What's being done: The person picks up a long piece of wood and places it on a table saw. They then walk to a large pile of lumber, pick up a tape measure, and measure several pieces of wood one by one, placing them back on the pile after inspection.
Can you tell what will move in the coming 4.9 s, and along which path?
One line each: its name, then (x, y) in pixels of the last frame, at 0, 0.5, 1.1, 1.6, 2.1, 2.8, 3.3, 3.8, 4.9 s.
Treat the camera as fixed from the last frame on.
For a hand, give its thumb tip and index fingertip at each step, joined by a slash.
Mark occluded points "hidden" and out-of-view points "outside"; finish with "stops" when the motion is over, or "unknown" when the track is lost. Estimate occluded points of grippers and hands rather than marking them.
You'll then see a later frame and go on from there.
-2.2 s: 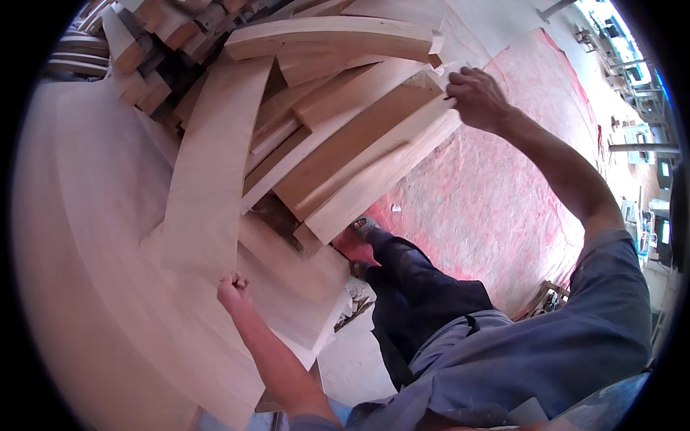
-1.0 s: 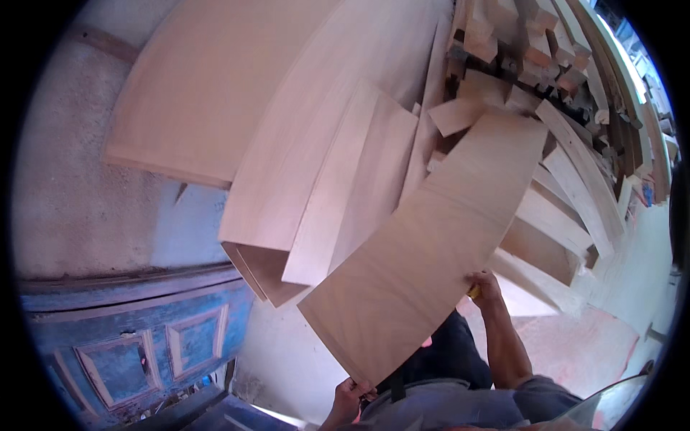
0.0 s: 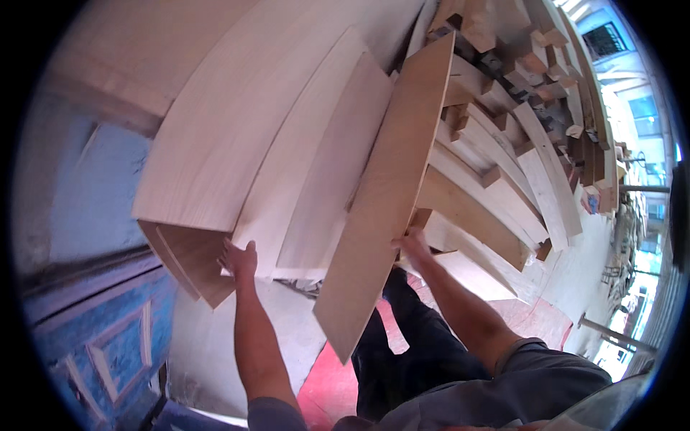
long tan plywood panel: (394, 194) (415, 203) (396, 217) (397, 221) (401, 226) (431, 229) (417, 231) (422, 217) (367, 217)
yellow tape measure: (403, 254) (432, 273) (415, 263) (423, 265) (436, 275) (463, 281) (450, 285) (446, 283) (370, 256)
pale medium plywood sheet: (286, 162) (347, 164) (353, 179) (282, 177) (337, 73) stops
short pinkish plywood sheet: (334, 167) (367, 183) (364, 188) (331, 185) (328, 187) (342, 192) (332, 186) (356, 179) (305, 214)
left hand: (253, 245)/(224, 239) (299, 297)/(295, 294) (305, 297)/(303, 296) (264, 263)/(249, 250) (286, 258)/(282, 258) (347, 259)/(340, 254) (297, 243)/(278, 239) (314, 230)/(301, 230) (259, 291)/(250, 287)
right hand: (395, 244)/(395, 236) (424, 259)/(422, 257) (402, 250)/(401, 247) (415, 254)/(413, 252) (429, 265)/(425, 260) (456, 269)/(451, 265) (446, 274)/(441, 268) (440, 272)/(436, 269) (363, 260)/(364, 255)

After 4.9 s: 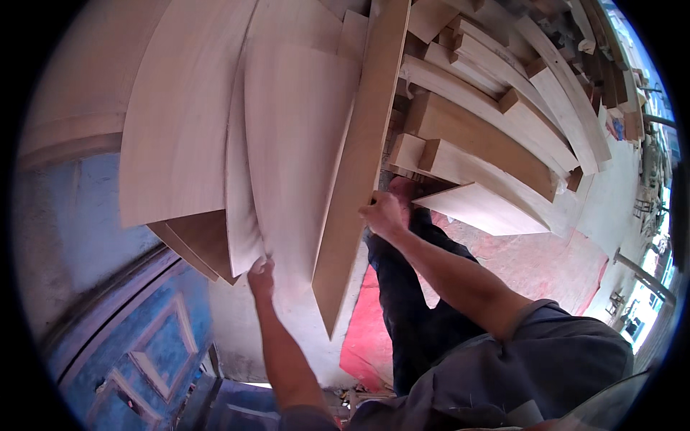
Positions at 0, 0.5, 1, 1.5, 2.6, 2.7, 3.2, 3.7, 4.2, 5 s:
long tan plywood panel: (361, 162) (368, 160) (322, 121) (374, 86) stops
yellow tape measure: (372, 203) (376, 220) (353, 199) hidden (389, 186) (389, 185) (385, 236) outside (291, 39) (214, 97)
short pinkish plywood sheet: (296, 172) (289, 145) stops
long narrow plywood strip: (376, 91) (376, 91) (376, 91) (392, 88) (368, 84) (373, 86) (387, 120) outside (185, 93) (207, 101)
left hand: (270, 260)/(263, 257) (350, 305)/(342, 292) (285, 197)/(276, 192) (375, 192)/(364, 189) (323, 352)/(320, 352) (329, 354)/(325, 354) (336, 352)/(333, 352) outside (140, 161)/(127, 160) (140, 154)/(131, 163)
right hand: (364, 209)/(366, 203) (367, 225)/(369, 219) (360, 201)/(355, 190) (461, 277)/(459, 270) (378, 172)/(371, 169) (375, 167)/(369, 166) (372, 232)/(370, 227) outside (402, 273)/(395, 260) (215, 100)/(220, 62)

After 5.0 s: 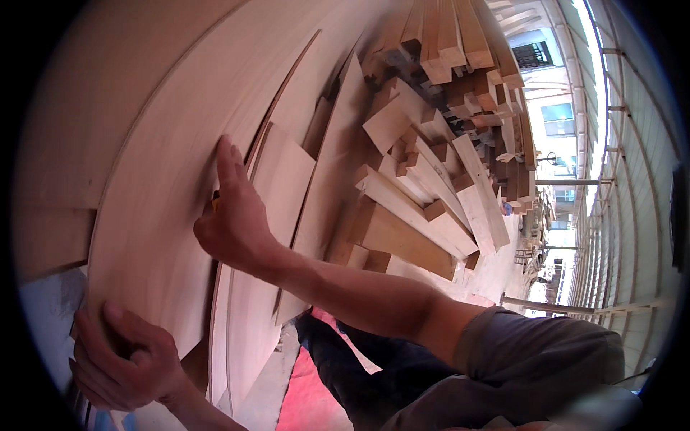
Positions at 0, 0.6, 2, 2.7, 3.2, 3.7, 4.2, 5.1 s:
yellow tape measure: (215, 200) (234, 214) hidden hidden hidden (425, 400) (432, 402) (422, 390)
long narrow plywood strip: (172, 183) (197, 137) (289, 4) stops
left hand: (103, 300)/(80, 305) (91, 300)/(75, 301) (354, 404)/(347, 398) (404, 422)/(397, 414) (424, 426)/(419, 420) outside outside outside
right hand: (218, 207)/(234, 142) (254, 227)/(235, 153) (428, 361)/(420, 341) (407, 420)/(395, 406) outside (427, 406)/(421, 403) (435, 404)/(427, 402) (424, 393)/(420, 391)

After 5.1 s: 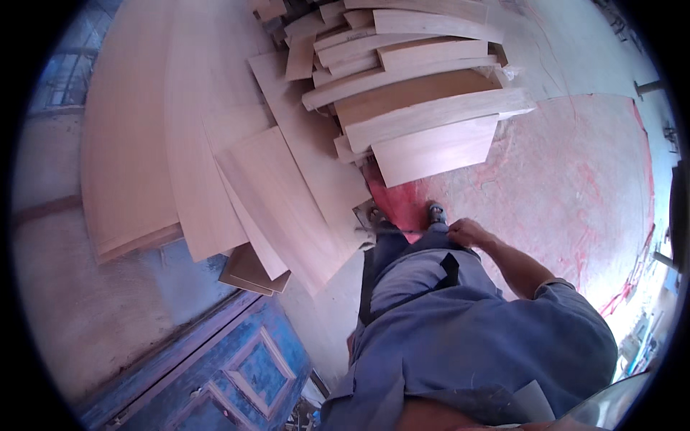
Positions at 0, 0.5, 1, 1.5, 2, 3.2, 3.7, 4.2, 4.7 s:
yellow tape measure: (451, 234) (484, 273) (459, 236) (442, 118) (418, 8) (419, 103) (374, 44) (343, 7) (347, 5)
left hand: (360, 330)/(354, 321) (283, 275)/(277, 269) (296, 268)/(292, 263) (243, 100)/(244, 104) (191, 110)/(190, 110) outside outside outside outside
right hand: (452, 238)/(453, 237) (478, 257)/(477, 265) (453, 217)/(452, 225) (443, 103)/(441, 111) outside/(414, 4) (428, 93)/(423, 94) (384, 37)/(378, 42) (353, 3)/(347, 8) (356, 1)/(348, 5)

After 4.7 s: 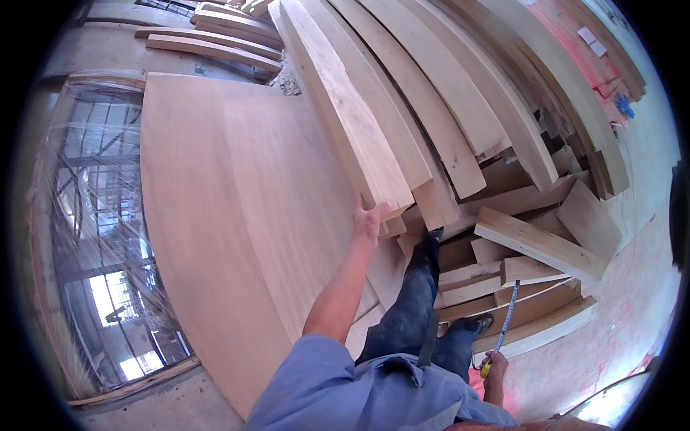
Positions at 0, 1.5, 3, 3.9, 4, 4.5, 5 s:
yellow tape measure: (486, 367) (490, 349) (492, 357) (478, 344) (479, 348) (485, 375) (487, 386)
wavy-edged knotty wooden beam: (347, 97) (365, 116) (415, 102) stops
straight long wooden beam: (388, 108) (388, 108) (388, 108) (355, 95) (359, 102) (367, 112) (367, 112)
left hand: (390, 204)/(374, 188) (427, 254)/(416, 239) (420, 194)/(404, 195) (416, 181)/(384, 185) (422, 201)/(386, 199) (450, 293)/(443, 286) (421, 254)/(427, 260)
right hand: (494, 353)/(487, 355) (493, 334)/(488, 335) (499, 343)/(493, 344) (487, 327)/(480, 329) (488, 331)/(482, 333) (489, 358)/(484, 360) (487, 375)/(485, 382)

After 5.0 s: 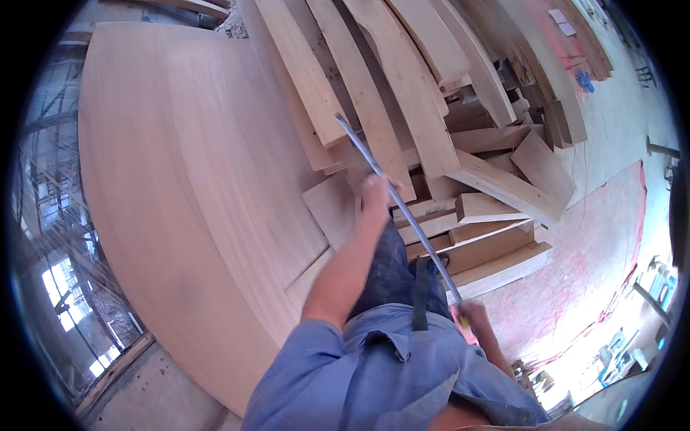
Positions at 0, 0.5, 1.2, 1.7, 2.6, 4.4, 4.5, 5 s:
yellow tape measure: (464, 320) (442, 263) (373, 112) (386, 163) (396, 216) (414, 282) (409, 266) (401, 233)
straight long wooden beam: (361, 81) (361, 81) (361, 81) (361, 81) (361, 81) (354, 71) (353, 68) (358, 74)
left hand: (384, 177)/(390, 183) (368, 125)/(374, 130) (330, 265)/(326, 263) (340, 258)/(336, 254) (344, 272)/(341, 271) (368, 101)/(334, 101) (370, 95)/(334, 90) (376, 111)/(341, 94)
right hand: (462, 308)/(461, 316) (440, 244)/(440, 254) (366, 91)/(363, 98) (380, 141)/(376, 146) (395, 197)/(393, 204) (412, 261)/(409, 268) (411, 243)/(403, 248) (412, 209)/(394, 210)

